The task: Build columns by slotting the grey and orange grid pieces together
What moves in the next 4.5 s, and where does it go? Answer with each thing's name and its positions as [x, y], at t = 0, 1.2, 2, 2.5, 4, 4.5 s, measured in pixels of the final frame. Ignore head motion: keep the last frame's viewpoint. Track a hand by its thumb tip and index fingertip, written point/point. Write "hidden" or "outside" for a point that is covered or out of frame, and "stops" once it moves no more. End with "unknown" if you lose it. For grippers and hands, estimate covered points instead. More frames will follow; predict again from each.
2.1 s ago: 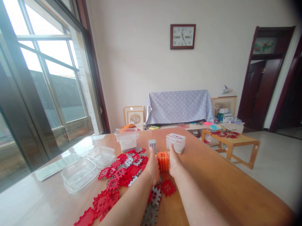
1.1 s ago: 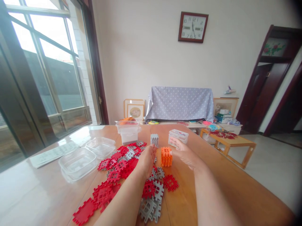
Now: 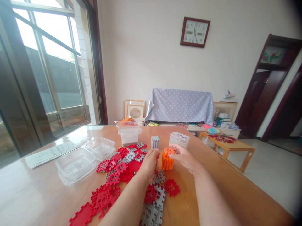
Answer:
flat orange grid piece: [169, 151] [169, 149] [153, 152] [153, 152] [162, 154] [170, 151]
left hand: [158, 150]/[161, 151] [157, 146]/[159, 149] [156, 151]/[154, 150] [155, 151]/[154, 150] [166, 155]/[164, 154] [163, 149]/[163, 150]
right hand: [170, 156]/[168, 146] [169, 155]/[168, 144] [169, 163]/[169, 152] [171, 157]/[170, 148] [165, 162]/[161, 147] [170, 158]/[167, 145]

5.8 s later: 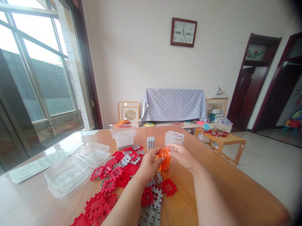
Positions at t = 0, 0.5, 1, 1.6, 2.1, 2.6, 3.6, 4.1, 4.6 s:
left hand: [163, 158]/[162, 149] [162, 161]/[161, 151] [157, 157]/[159, 151] [158, 152]/[159, 150] [159, 150]/[168, 152] [157, 149]/[168, 153] [153, 145]/[166, 150] unknown
right hand: [168, 152]/[166, 146] [168, 154]/[165, 145] [172, 151]/[170, 152] [172, 150]/[171, 153] unknown

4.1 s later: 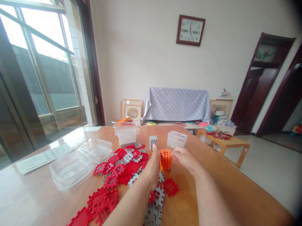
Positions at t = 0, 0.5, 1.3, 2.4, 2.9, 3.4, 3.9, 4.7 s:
orange grid column: [166, 160] [166, 160] [166, 160] [166, 160] [166, 160] [165, 160] [165, 159] [165, 152]
right hand: [174, 154]/[175, 157] [175, 155]/[176, 158] [172, 165]/[176, 168] [173, 164]/[173, 163] [171, 166]/[172, 162] [170, 173]/[173, 172] [170, 170]/[174, 173] [169, 163]/[170, 164]

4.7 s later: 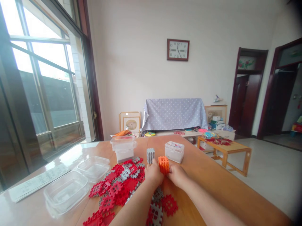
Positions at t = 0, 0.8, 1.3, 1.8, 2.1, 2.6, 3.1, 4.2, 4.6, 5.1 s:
orange grid column: [164, 165] [162, 159] stops
left hand: [160, 174]/[157, 165] [159, 168]/[156, 161] [151, 168]/[152, 163] [121, 171]/[120, 171] [115, 174]/[116, 173] [122, 184]/[125, 180] [116, 177]/[120, 174] [115, 180]/[118, 175] [124, 194]/[130, 186] [124, 189]/[126, 187]
right hand: [169, 176]/[169, 178] [166, 169]/[165, 168] [169, 172]/[169, 170] [171, 183]/[169, 179] [168, 182]/[167, 182] [165, 180]/[167, 185] [164, 182]/[165, 180] [133, 184]/[134, 176] [152, 171]/[155, 175] [143, 187]/[143, 173]

